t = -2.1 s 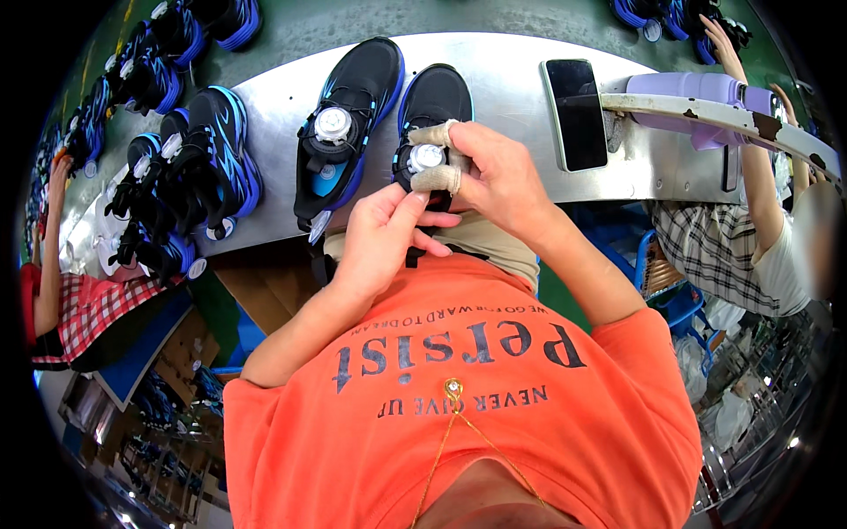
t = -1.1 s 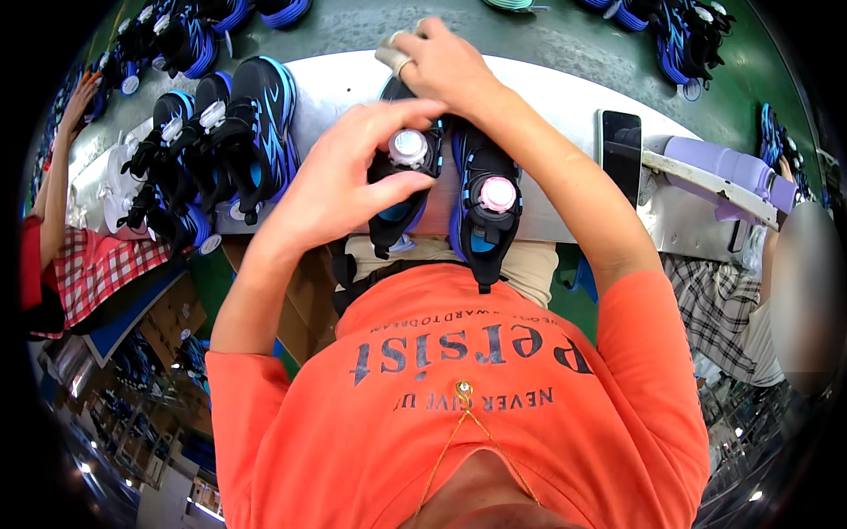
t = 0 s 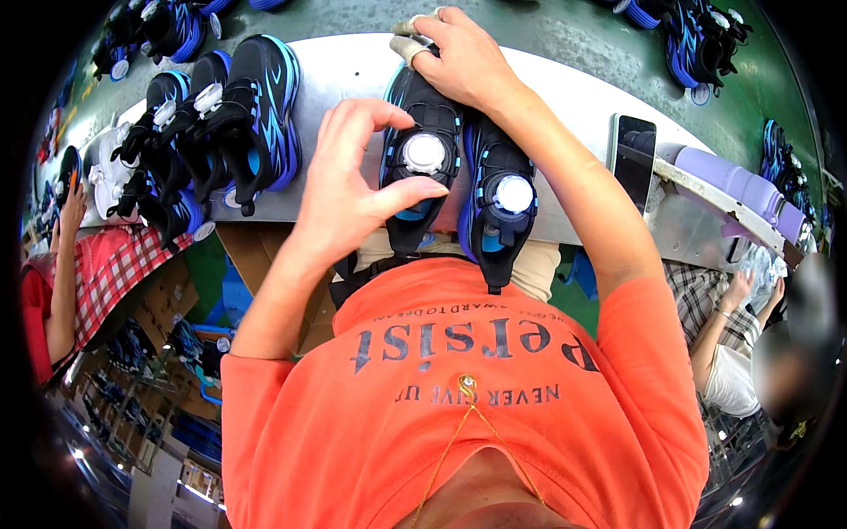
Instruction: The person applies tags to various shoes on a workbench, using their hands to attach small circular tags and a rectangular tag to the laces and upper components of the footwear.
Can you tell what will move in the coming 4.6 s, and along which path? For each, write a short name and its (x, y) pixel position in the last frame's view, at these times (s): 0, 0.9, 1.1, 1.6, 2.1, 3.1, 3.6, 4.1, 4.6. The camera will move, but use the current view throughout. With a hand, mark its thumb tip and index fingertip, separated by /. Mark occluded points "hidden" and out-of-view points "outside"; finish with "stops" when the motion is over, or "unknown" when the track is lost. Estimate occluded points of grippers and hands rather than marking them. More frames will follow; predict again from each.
black and blue sneaker: (421, 152) (417, 145) (412, 146) (411, 148) (415, 123) outside stops
black and blue sneaker: (500, 198) (500, 198) (490, 194) (481, 201) (489, 162) outside stops
mint green and black sneaker: outside outside outside outside outside (421, 96) (387, 87) stops
mint green and black sneaker: hidden hidden hidden hidden outside (493, 103) (482, 133) (494, 152) (487, 147)
left hand: (424, 184)/(416, 119) (380, 200)/(403, 213) (382, 198)/(405, 210) (422, 199)/(415, 201) (468, 224)/(464, 211) (399, 136)/(398, 93) (447, 157)/(447, 134) (484, 185)/(458, 185) (478, 189)/(458, 192)
right hand: (404, 44)/(408, 32) (466, 140)/(424, 96) (471, 100)/(435, 73) (411, 70)/(397, 44) outside (454, 245)/(437, 199) (515, 161)/(489, 95) (509, 182)/(498, 143) (501, 185)/(501, 143)

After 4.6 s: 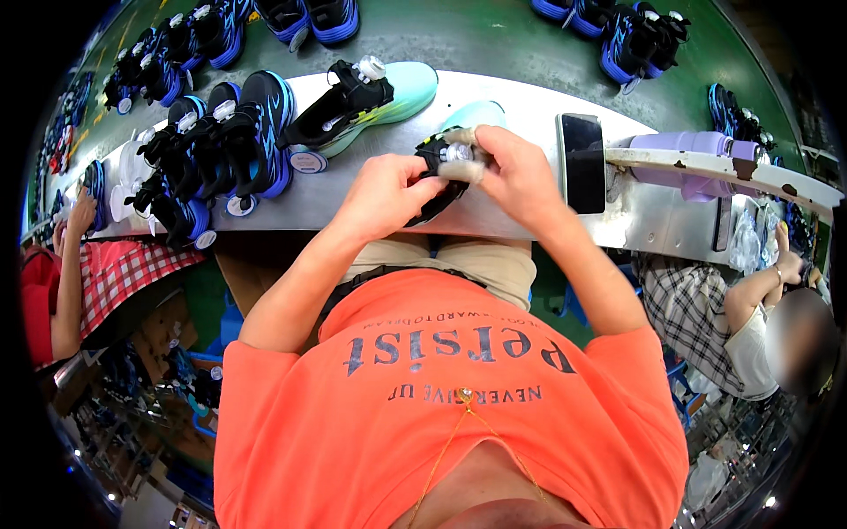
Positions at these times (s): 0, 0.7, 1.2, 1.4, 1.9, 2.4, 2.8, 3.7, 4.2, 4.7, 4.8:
mint green and black sneaker: (360, 106) (362, 123) (371, 151) (376, 154) (391, 152) (398, 159) (407, 179) (423, 148) stops
mint green and black sneaker: (453, 159) (449, 182) (449, 182) (449, 182) (449, 182) (449, 182) (461, 179) (468, 167) (473, 180) stops
left hand: (440, 183)/(425, 192) (358, 119)/(354, 109) (365, 115)/(363, 120) (394, 154)/(380, 162) (408, 162)/(402, 173) (421, 171)/(414, 179) (436, 156)/(436, 141) (459, 194)/(462, 203) (457, 211)/(465, 215) stops
right hand: (457, 174)/(453, 140) (395, 122)/(364, 71) (412, 146)/(391, 113) (416, 150)/(399, 124) (413, 148)/(403, 117) (420, 149)/(424, 126) (472, 193)/(466, 162) (471, 184)/(462, 150) (474, 199)/(471, 169) (473, 200)/(459, 167) (475, 203)/(457, 168)

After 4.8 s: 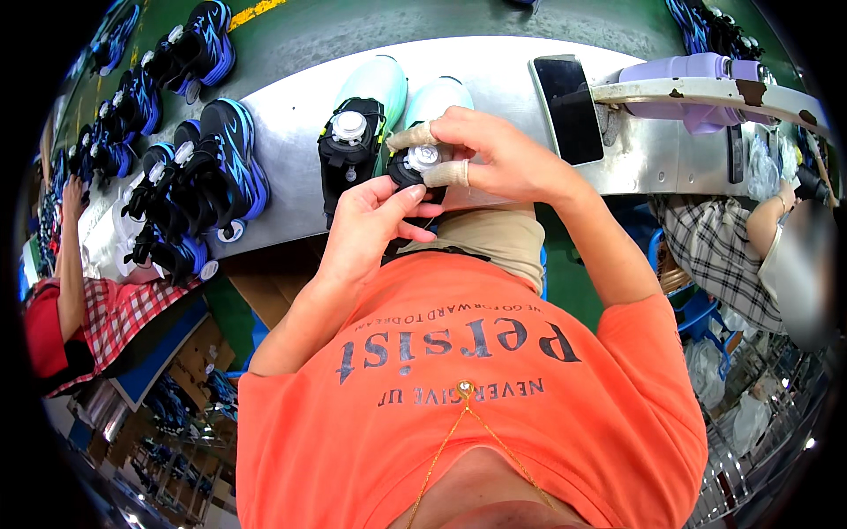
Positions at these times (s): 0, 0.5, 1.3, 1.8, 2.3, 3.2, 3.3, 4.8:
mint green and black sneaker: (359, 132) (357, 132) (348, 152) (340, 149) (333, 142) (345, 150) (162, 63) (162, 63)
mint green and black sneaker: (427, 148) (214, 17) stops
left hand: (419, 188)/(429, 187) (350, 137)/(341, 117) (361, 162)/(380, 130) (354, 170)/(379, 135) (368, 169)/(365, 140) (317, 163)/(331, 135) (308, 175)/(321, 151) (324, 81)/(317, 64)
right hand: (435, 175)/(405, 144) (398, 72)/(396, 39) (340, 72)/(339, 66) (341, 77)/(336, 72) (346, 81)/(339, 73) (347, 72)/(342, 58) (351, 74)/(343, 57) (391, 52)/(411, 44)

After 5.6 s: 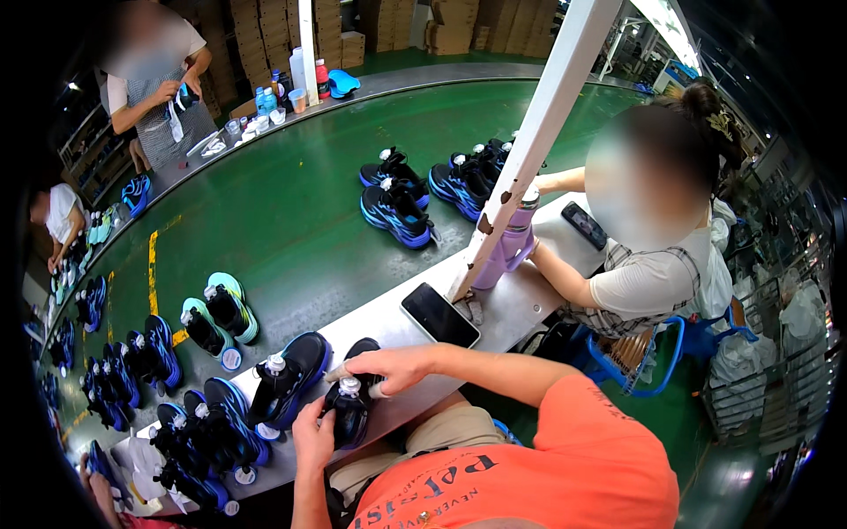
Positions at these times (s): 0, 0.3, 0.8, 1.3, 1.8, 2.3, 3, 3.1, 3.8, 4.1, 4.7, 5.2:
black and blue sneaker: (288, 380) (288, 380) (288, 380) (288, 380) (288, 380) (292, 381) (307, 398) (307, 397) (301, 400) stops
left hand: (331, 414)/(327, 400) (329, 397)/(329, 392) (353, 412)/(359, 418) (357, 413)/(367, 417) (353, 415)/(362, 418) (272, 402)/(264, 391) (280, 396)/(281, 395) (279, 394)/(283, 396) (302, 418)/(310, 421) (303, 413)/(313, 420) (310, 413)/(317, 418) (318, 427)/(307, 421)
right hand: (375, 395)/(332, 383) (361, 407)/(334, 385) (364, 399)/(346, 386) (361, 395)/(348, 382) (355, 396)/(359, 380) (324, 363)/(284, 349) (317, 410)/(287, 395) (316, 406)/(290, 393) (301, 403)/(292, 392) (303, 408)/(289, 390) (303, 405)/(300, 385) (377, 397)/(353, 386)

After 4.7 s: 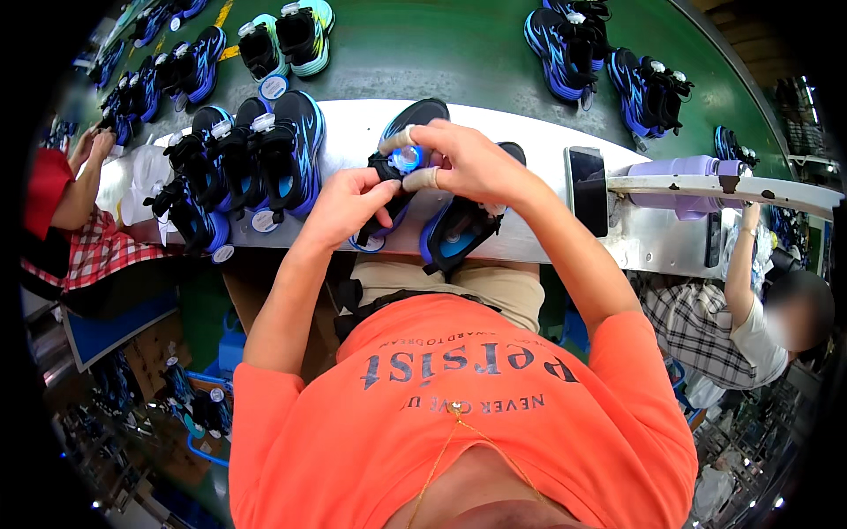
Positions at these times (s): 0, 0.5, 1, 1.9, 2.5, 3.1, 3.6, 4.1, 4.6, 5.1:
black and blue sneaker: (400, 165) (402, 160) (402, 160) (402, 160) (402, 160) (407, 190) (401, 187) (400, 179) (400, 173) (401, 170)
black and blue sneaker: (470, 214) (472, 204) (475, 197) (482, 197) (481, 203) (483, 223) stops
left hand: (392, 186)/(393, 196) (401, 210)/(388, 195) (466, 215)/(459, 224) (468, 226)/(480, 229) (464, 223)/(471, 223) (422, 203)/(424, 164) (409, 201)/(421, 160) (389, 184)/(392, 172) (378, 207)/(401, 221) (388, 206)/(409, 213)
right hand: (400, 174)/(408, 149) (493, 220)/(475, 190) (481, 200)/(478, 170) (481, 216)/(479, 184) (491, 185)/(483, 171) (393, 130)/(383, 122) (394, 127)/(387, 122) (398, 125)/(391, 107) (436, 170)/(416, 147) (414, 201)/(394, 174)

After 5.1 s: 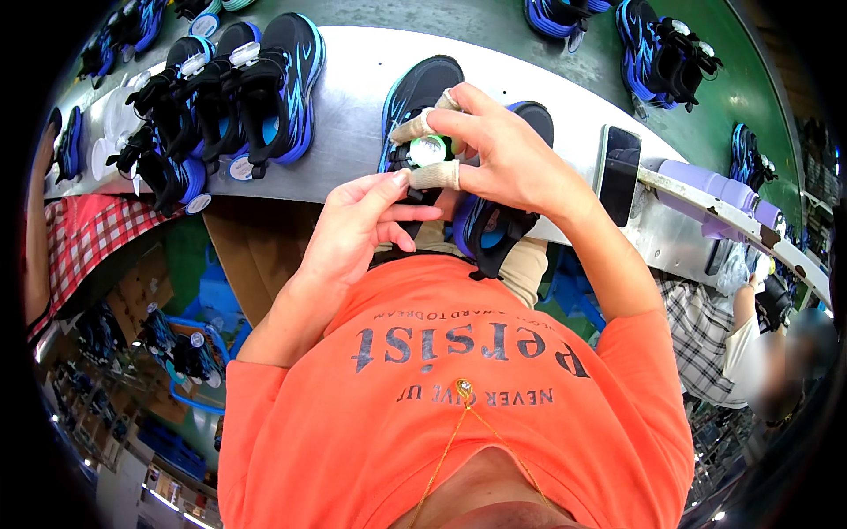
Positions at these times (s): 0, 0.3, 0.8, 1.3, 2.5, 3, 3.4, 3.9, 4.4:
black and blue sneaker: (421, 143) (416, 138) (415, 140) (416, 149) outside outside stops
black and blue sneaker: (503, 198) (503, 198) (503, 198) (503, 198) outside outside stops
black and blue sneaker: (556, 16) (556, 16) (556, 16) (556, 16) (556, 16) outside (526, 69) (516, 143) (516, 142)
black and blue sneaker: hidden hidden hidden hidden outside outside (597, 78) (598, 143) (596, 144)
left hand: (396, 173)/(420, 179) (396, 172)/(419, 176) (394, 165)/(416, 171) (401, 170)/(420, 173) (470, 2)/(446, 13) (491, 423)/(528, 431) outside (479, 523)/(509, 509) (460, 528)/(475, 525)
right hand: (430, 174)/(410, 136) (422, 170)/(413, 136) (430, 169)/(403, 134) (438, 168)/(419, 125) (596, 40)/(599, 17) (541, 24)/outside (563, 121)/(557, 78) (530, 199)/(530, 170) (526, 194)/(530, 167)

